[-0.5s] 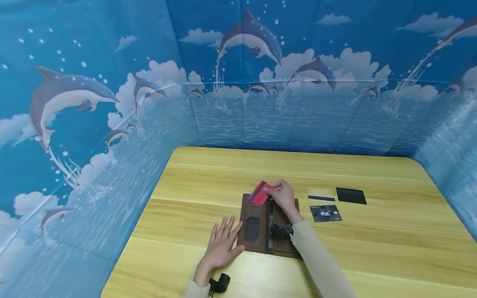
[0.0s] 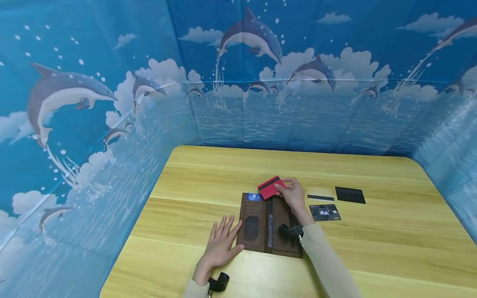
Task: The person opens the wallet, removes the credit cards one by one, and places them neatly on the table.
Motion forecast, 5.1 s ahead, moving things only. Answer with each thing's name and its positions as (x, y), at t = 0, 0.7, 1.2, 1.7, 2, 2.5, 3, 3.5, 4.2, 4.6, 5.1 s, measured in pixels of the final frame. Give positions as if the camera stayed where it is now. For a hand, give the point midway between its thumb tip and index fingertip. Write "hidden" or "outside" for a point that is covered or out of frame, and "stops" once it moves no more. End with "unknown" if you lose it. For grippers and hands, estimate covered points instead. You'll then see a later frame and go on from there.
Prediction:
red card with black stripe: (271, 187) (311, 190) (347, 203) (361, 210) (362, 214) stops
right hand: (287, 183) (329, 186) (365, 201) (379, 208) (382, 213) (381, 218) stops

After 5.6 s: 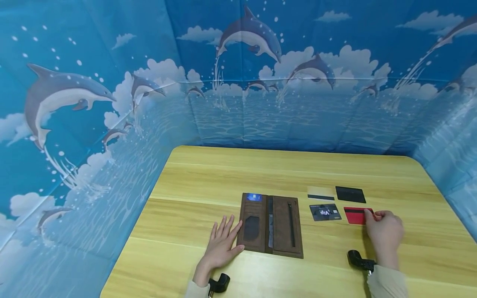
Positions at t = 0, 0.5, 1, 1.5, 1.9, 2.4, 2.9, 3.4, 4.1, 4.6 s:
blue VIP card: (255, 197) (255, 197) (255, 197) (255, 197) (255, 198) (255, 196) (256, 194) (257, 193) (258, 193) (261, 189)
right hand: (380, 214) (328, 194) (279, 192) (265, 198) (265, 198) (266, 194) (268, 190) (268, 189) (268, 190) (275, 185)

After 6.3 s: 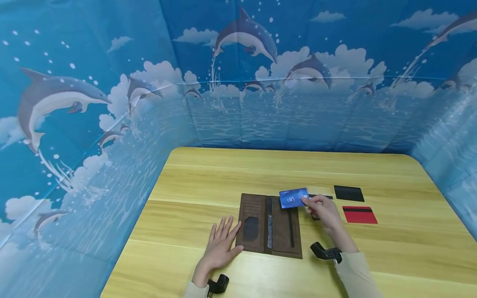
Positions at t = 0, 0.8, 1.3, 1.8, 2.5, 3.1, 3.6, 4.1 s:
blue VIP card: (294, 198) (331, 234) (332, 235) (330, 236) (331, 236) stops
right hand: (313, 202) (351, 232) (352, 239) (353, 241) (355, 240) (326, 219) (282, 207) (276, 208)

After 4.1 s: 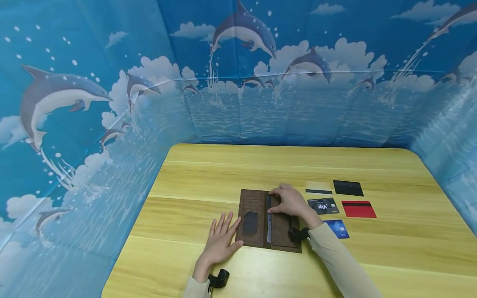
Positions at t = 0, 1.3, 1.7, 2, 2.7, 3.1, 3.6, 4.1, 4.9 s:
right hand: (276, 203) (276, 203) (277, 203) (277, 203) (276, 200) (274, 196) (272, 195) (270, 196) (267, 195)

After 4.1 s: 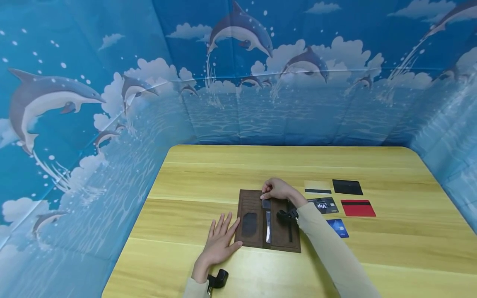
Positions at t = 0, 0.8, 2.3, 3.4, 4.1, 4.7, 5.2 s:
glossy plain black card: (266, 202) (264, 201) (261, 196) (256, 188) (253, 178) (283, 178) (322, 192)
right hand: (269, 196) (266, 195) (264, 183) (267, 177) (271, 173) (301, 177) (341, 194)

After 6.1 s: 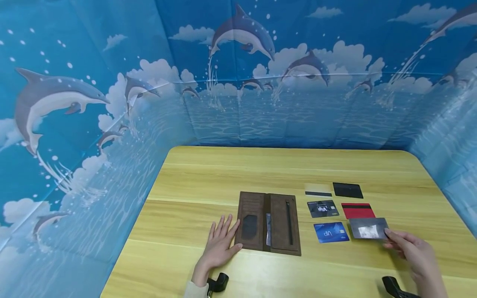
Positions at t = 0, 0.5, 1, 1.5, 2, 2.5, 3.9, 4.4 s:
right hand: (390, 231) (391, 235) (390, 239) (391, 241) (392, 242) (391, 242) (392, 232) (322, 202)

